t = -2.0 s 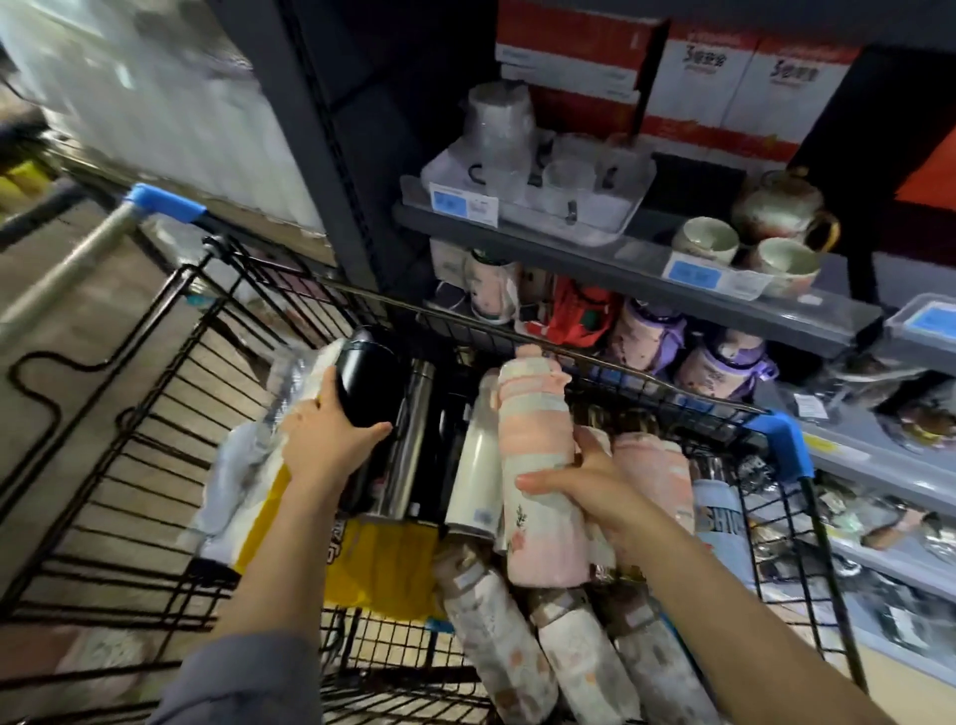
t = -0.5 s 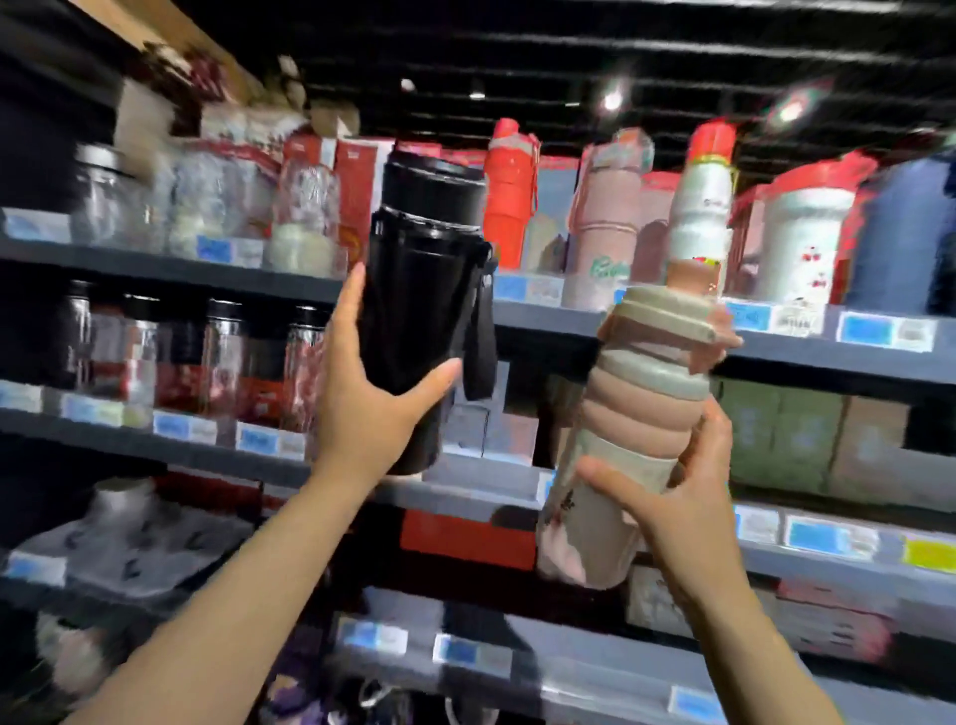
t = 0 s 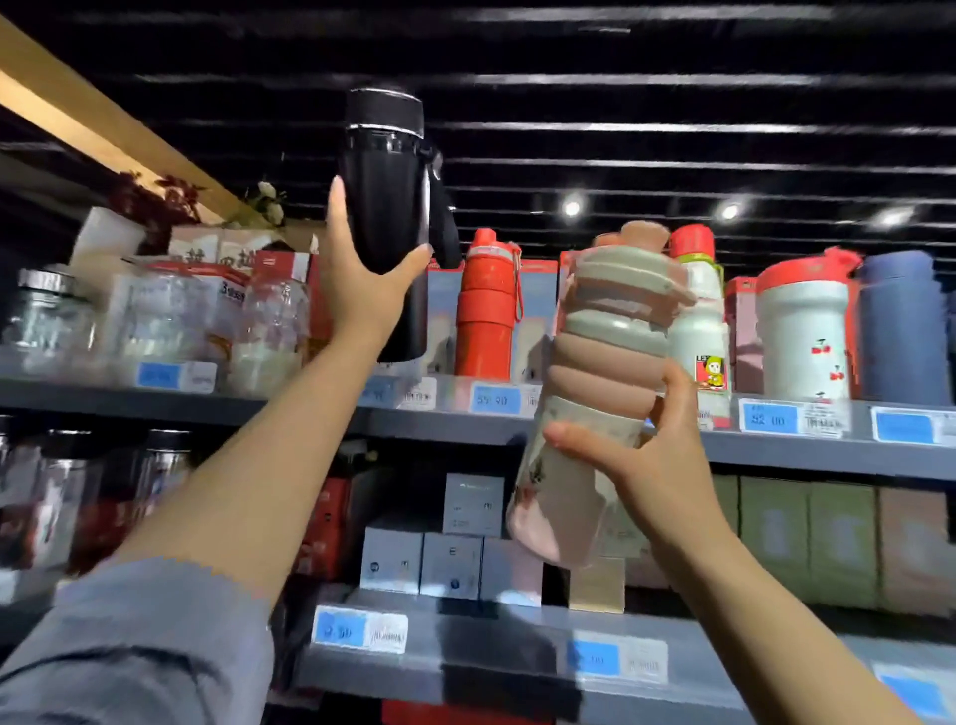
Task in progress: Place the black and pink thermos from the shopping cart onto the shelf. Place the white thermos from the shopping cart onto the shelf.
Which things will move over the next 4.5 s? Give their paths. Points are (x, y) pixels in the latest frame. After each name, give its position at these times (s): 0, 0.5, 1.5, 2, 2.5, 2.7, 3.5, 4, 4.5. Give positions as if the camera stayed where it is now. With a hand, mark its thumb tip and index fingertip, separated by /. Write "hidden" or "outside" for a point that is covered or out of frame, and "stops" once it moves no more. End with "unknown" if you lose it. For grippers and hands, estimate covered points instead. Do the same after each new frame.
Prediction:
black thermos with wrist strap: (387, 224) (395, 287) (393, 333) (393, 333) (393, 333) (393, 333) (393, 333) (393, 333) hidden
pink and white ribbed bottle: (597, 401) (533, 411) (432, 492) (386, 517) (409, 530) (423, 534) (414, 530) stops
left hand: (422, 247)/(337, 183) (428, 302)/(363, 247) (381, 650)/(357, 598) (377, 642)/(349, 603) (381, 647)/(353, 603) (377, 654)/(349, 592) (374, 656)/(342, 590) (369, 657)/(342, 592) outside
right hand: (549, 437)/(630, 340) (496, 446)/(573, 353) (386, 568)/(453, 468) (387, 573)/(397, 470) (394, 571)/(414, 486) (412, 561)/(435, 497) (385, 551)/(448, 486) (395, 578)/(459, 498) outside

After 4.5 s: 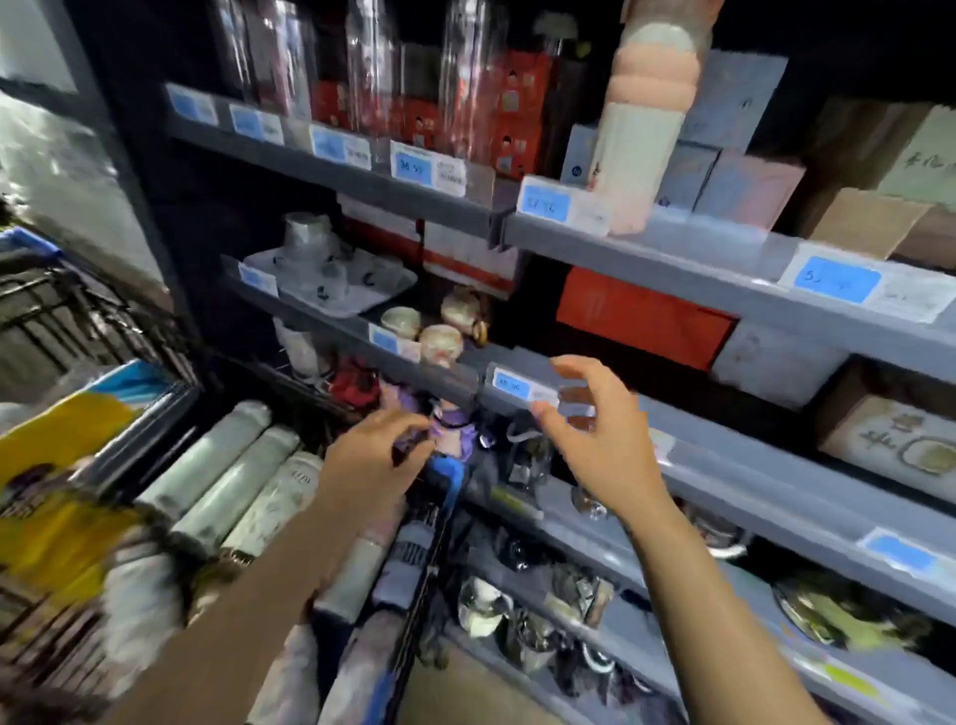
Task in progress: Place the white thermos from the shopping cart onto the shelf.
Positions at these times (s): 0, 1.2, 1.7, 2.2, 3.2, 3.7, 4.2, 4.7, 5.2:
plain white thermos with pink lid: (205, 460) (177, 425) (167, 414) (77, 395) (134, 391) (458, 455) (932, 117) outside (904, 108)
white cartoon-print thermos with pink lid: (236, 490) (236, 490) (236, 490) (244, 471) (291, 446) (608, 524) outside outside outside
left hand: (440, 433)/(430, 429) (208, 455)/(203, 421) (193, 438)/(185, 398) (96, 422)/(89, 381) (121, 411)/(197, 410) (488, 508)/(449, 413) (853, 243)/(890, 53) (887, 163)/(929, 31) (869, 160)/(860, 51)
right hand: (534, 401)/(548, 361) (291, 490)/(342, 485) (229, 467)/(278, 450) (217, 479)/(269, 445) (247, 450)/(307, 427) (553, 516)/(619, 485) outside outside outside

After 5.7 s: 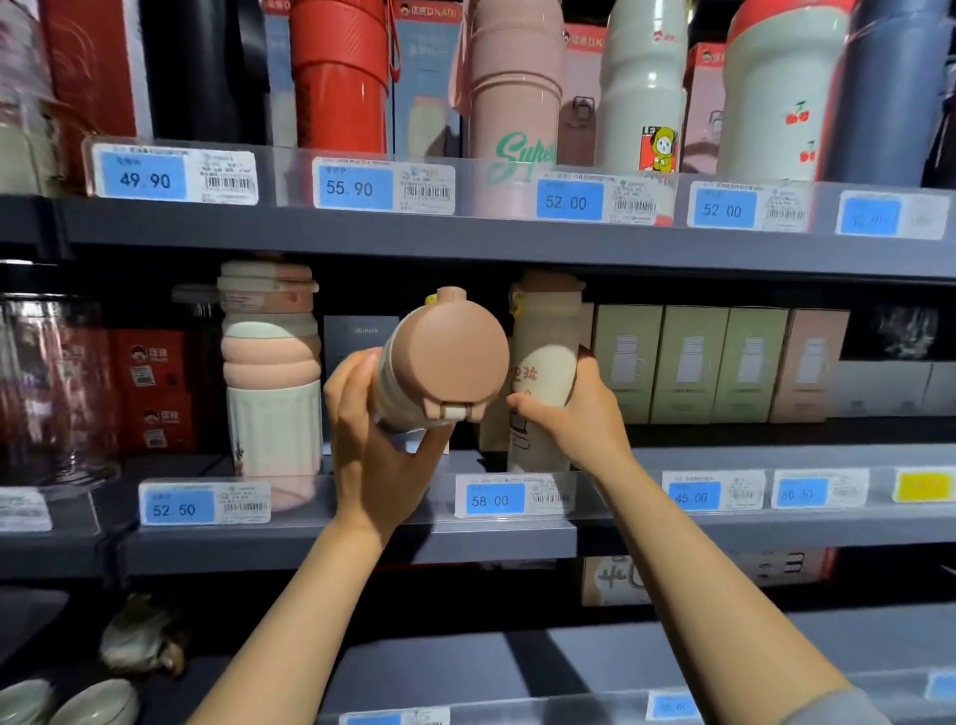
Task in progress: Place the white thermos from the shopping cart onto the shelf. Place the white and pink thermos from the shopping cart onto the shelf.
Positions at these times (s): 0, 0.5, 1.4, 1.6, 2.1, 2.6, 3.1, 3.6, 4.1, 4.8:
plain white thermos with pink lid: (433, 371) (472, 376) (396, 382) stops
left hand: (457, 403)/(383, 344) (449, 407)/(400, 348) (319, 470)/(268, 413) (319, 470)/(269, 414) (302, 527)/(257, 457) outside outside outside outside outside
right hand: (506, 395)/(558, 375) (407, 427)/(491, 343) (357, 356)/(412, 350) (360, 371)/(425, 331) (418, 524)/(437, 437) outside outside outside outside outside

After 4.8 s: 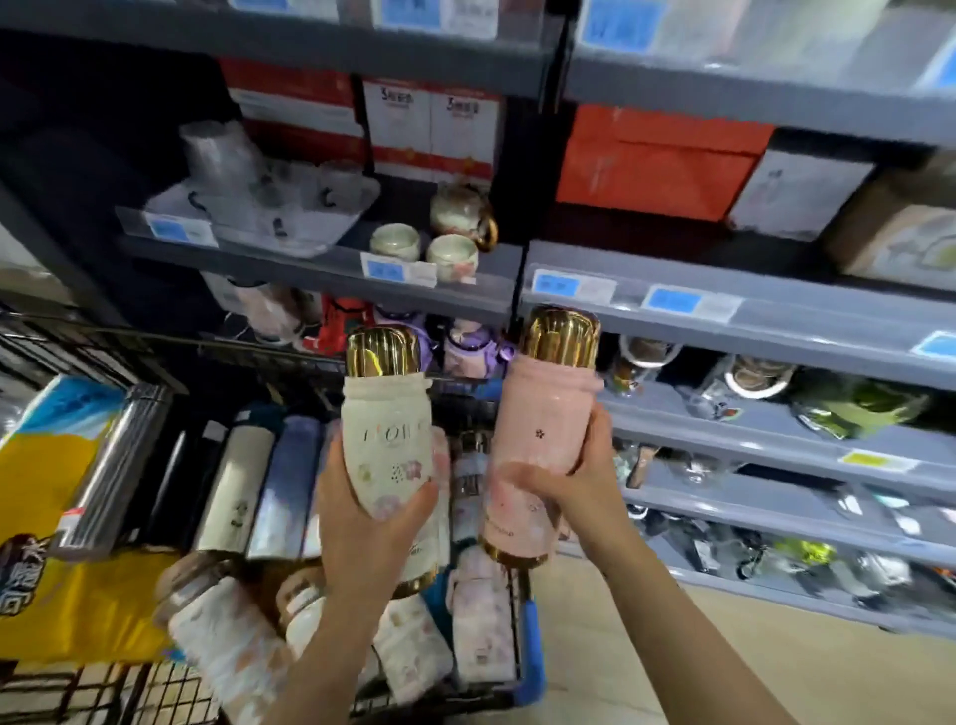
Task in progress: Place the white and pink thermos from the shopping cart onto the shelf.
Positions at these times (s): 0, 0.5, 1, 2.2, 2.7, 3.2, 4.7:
white floral thermos with gold cap: (391, 460) outside outside outside outside outside outside
pink thermos with gold cap: (541, 438) outside outside outside outside outside outside
left hand: (440, 483)/(370, 425) outside outside outside outside outside outside
right hand: (506, 474)/(559, 401) outside outside outside outside outside outside

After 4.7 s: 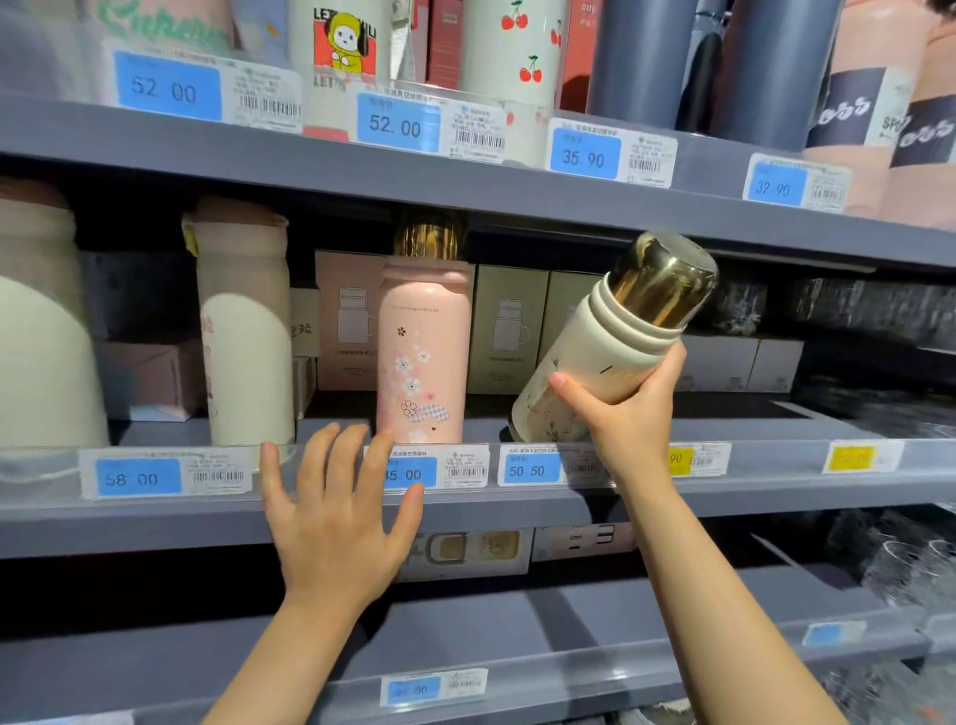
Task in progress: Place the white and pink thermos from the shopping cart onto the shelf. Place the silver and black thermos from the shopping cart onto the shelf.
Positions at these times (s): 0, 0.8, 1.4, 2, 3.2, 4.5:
white floral thermos with gold cap: (605, 347) (563, 341) (553, 343) (557, 344) hidden hidden
right hand: (554, 377)/(641, 320) (530, 368)/(572, 322) (514, 361)/(571, 331) (502, 371)/(597, 314) unknown

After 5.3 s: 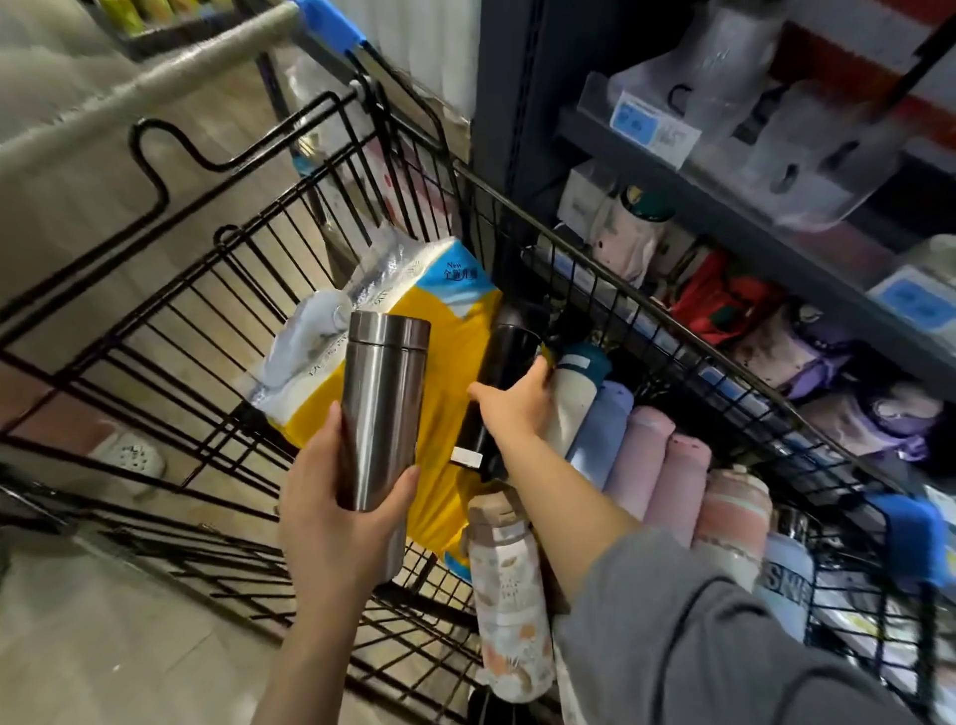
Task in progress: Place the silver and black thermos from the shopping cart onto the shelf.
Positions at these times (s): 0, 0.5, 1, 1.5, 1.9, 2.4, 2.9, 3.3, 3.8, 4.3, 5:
silver steel thermos: (381, 441) (383, 443) (694, 539) hidden hidden hidden hidden hidden hidden hidden hidden
black flip-lid thermos: (499, 389) (499, 390) (892, 523) hidden hidden hidden hidden hidden hidden hidden hidden
left hand: (413, 475)/(333, 399) (419, 473)/(337, 399) (680, 546)/(607, 441) outside unknown
right hand: (473, 384)/(540, 358) (465, 383)/(534, 366) (811, 520)/(907, 453) unknown

